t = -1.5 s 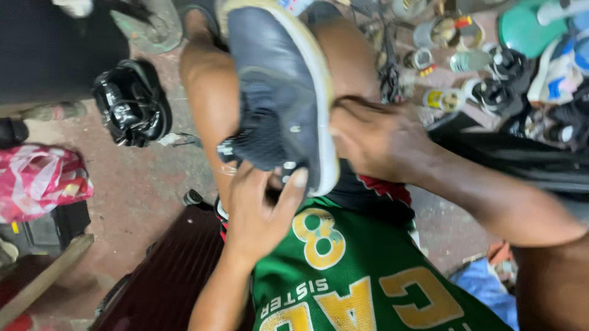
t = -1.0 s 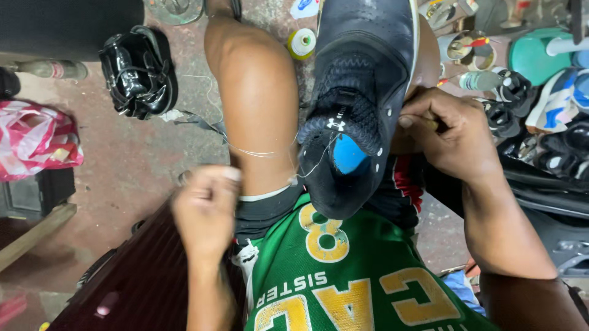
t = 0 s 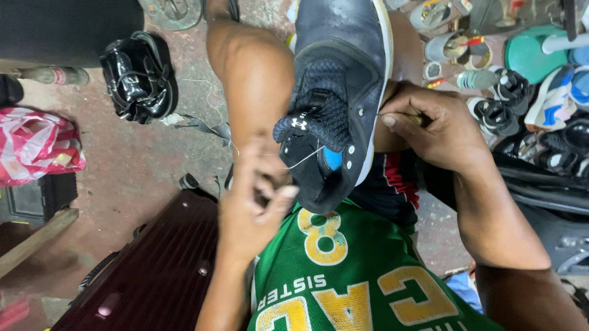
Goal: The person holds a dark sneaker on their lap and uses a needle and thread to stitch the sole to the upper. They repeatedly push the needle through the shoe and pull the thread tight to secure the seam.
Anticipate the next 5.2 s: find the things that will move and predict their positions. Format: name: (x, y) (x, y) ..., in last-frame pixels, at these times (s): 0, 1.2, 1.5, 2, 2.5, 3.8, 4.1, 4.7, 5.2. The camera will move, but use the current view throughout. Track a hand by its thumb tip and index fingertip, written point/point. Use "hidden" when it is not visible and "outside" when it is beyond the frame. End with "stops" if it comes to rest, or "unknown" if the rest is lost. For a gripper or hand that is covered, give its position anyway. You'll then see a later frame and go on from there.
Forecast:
dark navy sneaker with white and tan sole: (339, 97) (297, 107) (299, 102) (300, 100) (307, 97) (319, 93) (314, 91) (316, 89) (315, 101)
stitching awl with yellowish handle: (411, 118) hidden hidden hidden (412, 120) hidden hidden hidden (429, 148)
white sewing thread: (304, 159) (364, 113) (379, 101) (374, 105) (366, 128) (361, 137) (367, 160) (381, 121) (371, 142)
left hand: (290, 189)/(258, 147) (301, 152)/(301, 130) (303, 154)/(303, 133) (304, 153)/(307, 134) (281, 172)/(279, 152) (355, 159)/(353, 119) (369, 164)/(380, 102) (387, 178)/(375, 91) (277, 179)/(288, 179)
right hand: (386, 120)/(388, 116) (366, 137)/(362, 126) (367, 145)/(368, 134) (346, 141)/(378, 136) (395, 123)/(427, 128) (372, 138)/(383, 125) (380, 168)/(384, 160) (546, 101)/(542, 87) (424, 141)/(410, 114)

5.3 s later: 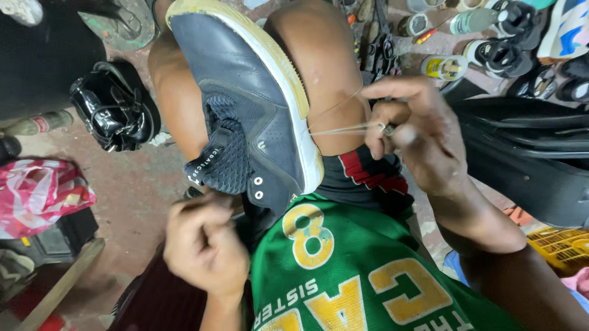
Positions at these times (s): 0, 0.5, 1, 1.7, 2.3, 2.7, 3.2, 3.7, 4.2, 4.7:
dark navy sneaker with white and tan sole: (250, 110) (247, 110) (248, 111) (247, 111) (240, 105) (241, 99) (250, 113) (243, 120) (242, 122) (247, 114)
stitching awl with yellowish handle: (387, 131) (332, 138) (332, 145) (370, 141) (300, 136) (348, 118) (408, 95) (319, 145) (319, 146) (322, 141)
white sewing thread: (339, 131) (202, 189) (324, 116) (318, 135) (314, 84) (277, 95) (340, 101) stops
left hand: (217, 207)/(223, 198) (188, 203)/(187, 235) (255, 185)/(248, 155) (255, 177)/(251, 173) (271, 166)/(261, 141) (271, 163)/(245, 128) (284, 187)/(264, 145) (259, 175)/(251, 148) (260, 178)/(251, 151) (275, 175)/(265, 149)
right hand: (393, 125)/(371, 89) (288, 171)/(308, 96) (305, 180)/(314, 87) (324, 141)/(340, 141) (269, 126)/(290, 134) (304, 74)/(314, 98) (422, 66)/(386, 69) (317, 148)/(303, 132) (320, 154)/(304, 136) (328, 151)/(309, 130)

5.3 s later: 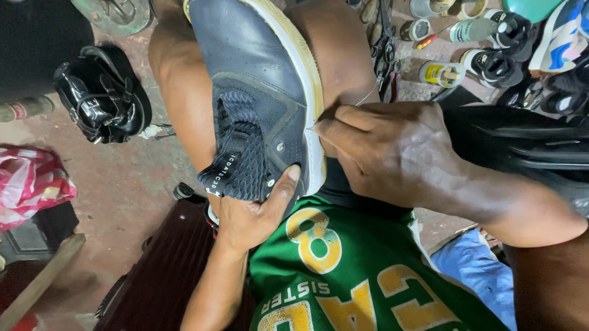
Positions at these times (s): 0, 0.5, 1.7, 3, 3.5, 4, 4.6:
dark navy sneaker with white and tan sole: (265, 101) (266, 103) (278, 106) (270, 109) (274, 109) (267, 107) (266, 109)
stitching awl with yellowish handle: (320, 131) hidden (331, 127) hidden hidden hidden hidden
white sewing thread: (364, 97) hidden (211, 187) (212, 184) (218, 188) (359, 104) (336, 123)
left hand: (293, 168)/(285, 148) (281, 196)/(270, 178) (254, 189)/(261, 186) (278, 167)/(277, 146) (286, 168)/(283, 146) (278, 163)/(277, 142) (259, 180)/(266, 189)
right hand: (334, 142)/(325, 132) (330, 130)/(334, 129) (337, 129)/(333, 122) (323, 146)/(338, 140) (317, 140)/(362, 134) (317, 147)/(332, 143) (351, 140)/(374, 120)

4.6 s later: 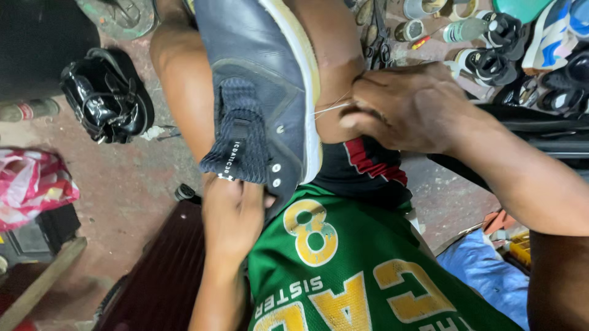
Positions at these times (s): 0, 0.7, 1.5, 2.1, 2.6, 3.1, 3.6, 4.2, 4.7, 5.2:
dark navy sneaker with white and tan sole: (264, 97) (261, 79) (263, 82) (265, 79) (261, 81) (260, 81) (259, 82) (273, 80) (264, 85) (263, 83)
stitching awl with yellowish handle: hidden hidden hidden (381, 117) (384, 118) (384, 113) (382, 113) (435, 81) (470, 60) (497, 44)
white sewing thread: (331, 109) (351, 106) (348, 118) (344, 115) (349, 116) (350, 112) (338, 115) (326, 121) (352, 134) (363, 98)
left hand: (258, 166)/(264, 176) (334, 131)/(335, 112) (326, 135)/(324, 124) (329, 128)/(322, 107) (332, 126)/(326, 111) (336, 126)/(331, 104) (331, 139)/(338, 118) (300, 127)/(297, 115) (340, 158)/(326, 76) (357, 159)/(318, 68)
right hand: (347, 124)/(369, 105) (361, 120)/(369, 115) (362, 118)/(364, 113) (350, 125)/(354, 119) (350, 126)/(353, 119) (348, 128)/(349, 117) (347, 123)/(354, 126) (333, 133)/(339, 122) (337, 143)/(340, 132) (549, 4)/outside

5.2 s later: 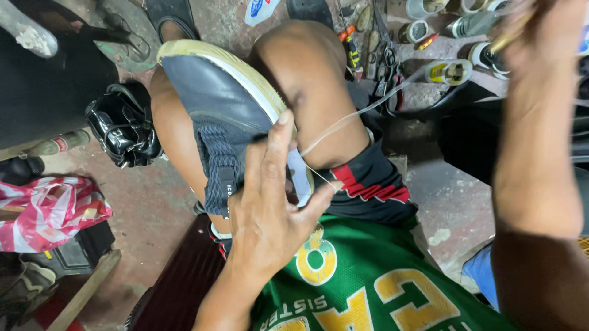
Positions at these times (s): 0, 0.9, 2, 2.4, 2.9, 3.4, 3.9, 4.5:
dark navy sneaker with white and tan sole: (235, 127) (238, 133) (236, 139) (232, 142) (235, 138) (241, 135) (230, 130) (229, 124)
stitching awl with yellowish handle: (502, 41) (367, 148) (325, 150) (317, 154) (335, 158) (346, 144) (295, 146) (314, 156)
white sewing thread: (354, 115) (315, 141) (215, 200) (212, 209) (297, 149) (301, 156) (307, 108) (310, 114)
left hand: (336, 188)/(280, 112) (245, 210)/(235, 178) (207, 212)/(201, 242) (199, 223)/(199, 217) (255, 185)/(253, 173) (257, 185)/(242, 155) (253, 177)/(236, 145) (255, 182)/(245, 145)
right hand: outside (362, 141)/(347, 118) (284, 173)/(304, 117) (278, 178)/(295, 111) (304, 185)/(311, 115) (319, 149)/(324, 155) (264, 134)/(286, 146) (270, 91)/(282, 114)

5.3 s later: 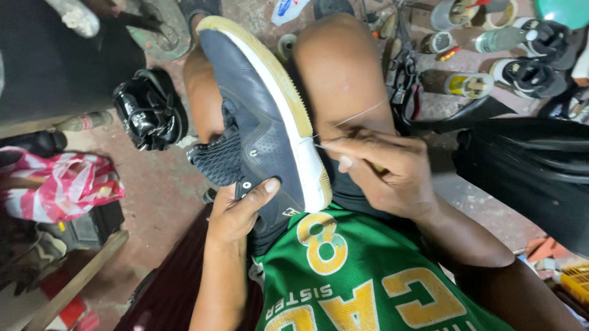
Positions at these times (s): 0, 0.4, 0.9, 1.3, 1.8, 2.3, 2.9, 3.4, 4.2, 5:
dark navy sneaker with white and tan sole: (260, 131) (259, 131) (260, 128) (268, 116) (260, 113) (277, 121) (288, 109) (279, 116) (277, 123) (275, 114)
stitching awl with yellowish handle: (364, 161) (345, 161) (342, 155) (323, 134) (338, 130) (352, 126) (367, 116) (327, 130) hidden (354, 115)
white sewing thread: (357, 115) (357, 115) (357, 115) (357, 115) (280, 164) (217, 204) (213, 199) (272, 160) (356, 104) (329, 122)
left hand: (273, 186)/(273, 160) (271, 188)/(269, 162) (282, 183)/(276, 156) (299, 175)/(295, 151) (294, 167)/(289, 147) (212, 210)/(218, 212) (233, 207)/(231, 207) (275, 165)/(277, 143) (281, 169)/(282, 146) (279, 161)/(283, 143)
right hand: (348, 154)/(333, 140) (324, 154)/(309, 138) (334, 152)/(314, 133) (339, 140)/(320, 123) (316, 137)/(313, 125) (328, 124)/(327, 117) (343, 117)/(341, 111) (334, 132)/(328, 128) (325, 143)/(330, 139) (336, 133)/(381, 120)

